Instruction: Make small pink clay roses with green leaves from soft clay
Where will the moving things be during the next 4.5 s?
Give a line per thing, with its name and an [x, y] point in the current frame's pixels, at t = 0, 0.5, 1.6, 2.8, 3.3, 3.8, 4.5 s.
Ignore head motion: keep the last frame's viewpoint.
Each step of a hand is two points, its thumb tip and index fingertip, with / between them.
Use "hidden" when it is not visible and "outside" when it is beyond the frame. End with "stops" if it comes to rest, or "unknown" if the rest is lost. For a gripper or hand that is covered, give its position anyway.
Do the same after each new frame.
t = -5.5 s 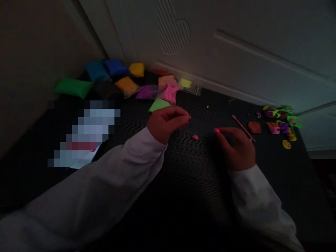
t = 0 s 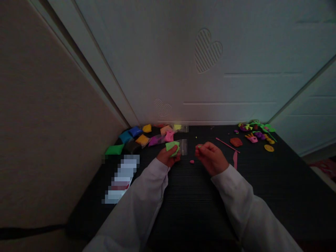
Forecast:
left hand: [179, 147]/[178, 149] [179, 149]/[172, 140] [166, 151]/[164, 142] [164, 165]/[162, 157] [185, 168]/[185, 162] [192, 165]/[191, 158] [192, 164]/[191, 162]
right hand: [200, 149]/[203, 150] [204, 145]/[202, 145] [210, 175]/[205, 170] [207, 183]/[206, 181] [199, 169]/[200, 168] [202, 167]/[202, 166] [208, 163]/[205, 169]

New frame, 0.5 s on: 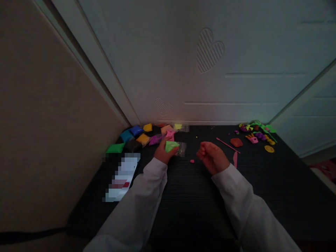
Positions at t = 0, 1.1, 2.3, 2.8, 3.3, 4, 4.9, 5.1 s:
left hand: [179, 148]/[173, 139] [167, 150]/[165, 141] [165, 164]/[162, 156] [185, 168]/[185, 162] [192, 164]/[191, 158] stops
right hand: [205, 146]/[203, 145] [210, 175]/[205, 170] [207, 183]/[206, 181] [199, 169]/[200, 168] [203, 167]/[203, 166] [208, 163]/[205, 169] [206, 166]/[203, 165] [208, 163]/[204, 171]

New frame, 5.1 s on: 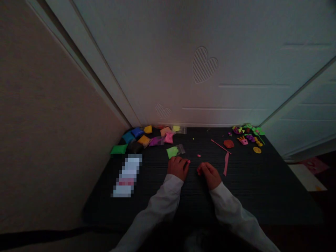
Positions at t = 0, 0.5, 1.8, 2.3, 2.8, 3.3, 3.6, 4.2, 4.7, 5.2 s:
pink clay petal piece: [189, 161] [188, 161] [186, 160] [187, 160] [188, 162] [189, 161] [190, 161] [187, 158] [186, 157] [184, 156]
right hand: [202, 164]/[199, 170] [201, 165]/[198, 168] [201, 165]/[200, 171] [201, 165]/[198, 165] [199, 166]/[200, 163] [202, 162]/[204, 163] [204, 160]/[203, 164] [199, 154]/[198, 156] [196, 152]/[195, 156] [194, 155]/[192, 159]

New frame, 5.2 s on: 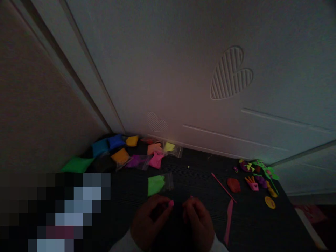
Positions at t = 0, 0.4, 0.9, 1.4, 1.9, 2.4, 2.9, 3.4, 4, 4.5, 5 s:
pink clay petal piece: [172, 203] [172, 205] [176, 221] [180, 223] [196, 224] [181, 249] [181, 249] [181, 248] [181, 251] [179, 239] [180, 237]
tiny light green clay piece: hidden hidden hidden hidden hidden hidden [189, 239] [189, 242] [191, 246] [187, 249] outside
left hand: [171, 208]/[171, 204] [173, 210]/[172, 204] [178, 228]/[177, 217] [186, 235]/[181, 218] [200, 236]/[196, 221] outside/[179, 247] outside/[181, 248] outside/[180, 246] outside/[181, 251] [179, 244]/[181, 240] [179, 243]/[181, 238]
right hand: [188, 204]/[183, 210] [184, 207]/[182, 205] [184, 229]/[184, 223] outside/[189, 242] outside/[187, 249] [188, 248]/[180, 244] [189, 240]/[183, 237] [186, 247]/[184, 238] outside/[188, 244] outside outside

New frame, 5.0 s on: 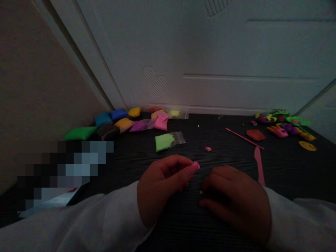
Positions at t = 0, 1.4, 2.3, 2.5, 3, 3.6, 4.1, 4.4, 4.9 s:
pink clay petal piece: [196, 166] [195, 169] [195, 172] [195, 172] [195, 177] [193, 178] [193, 180] [198, 178] [211, 201]
left hand: [195, 168]/[197, 171] [198, 173]/[196, 170] [197, 177]/[196, 172] [198, 177]/[197, 171] [194, 179]/[197, 176] [194, 180]/[196, 175] [192, 181]/[197, 177] [199, 183]/[201, 178] [209, 209]/[215, 200]
right hand: [205, 203]/[205, 194] [211, 210]/[196, 196] [213, 209]/[200, 193] [213, 220]/[199, 208] [214, 220]/[202, 203] [214, 211]/[202, 199] [216, 203]/[206, 196] [217, 198]/[211, 189] [217, 207]/[210, 199]

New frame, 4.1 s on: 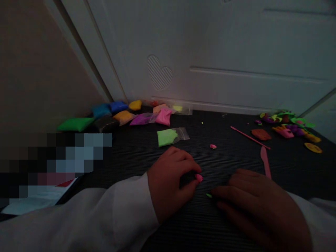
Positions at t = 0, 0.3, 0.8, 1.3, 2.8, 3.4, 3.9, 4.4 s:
pink clay petal piece: [198, 178] [205, 176] [221, 201] [223, 202] [226, 201] stops
left hand: [197, 179]/[203, 175] [206, 181]/[208, 175] [219, 210]/[225, 201] [216, 203]/[221, 201] [217, 203]/[222, 200] [217, 202]/[223, 201] [214, 199]/[226, 200] [219, 202]/[224, 195]
right hand: [224, 203]/[212, 195] [225, 198]/[219, 187] [228, 207]/[220, 199] [232, 209]/[225, 202] [233, 208]/[227, 201] [233, 209]/[226, 200] [234, 211]/[225, 202] [234, 205]/[223, 200]

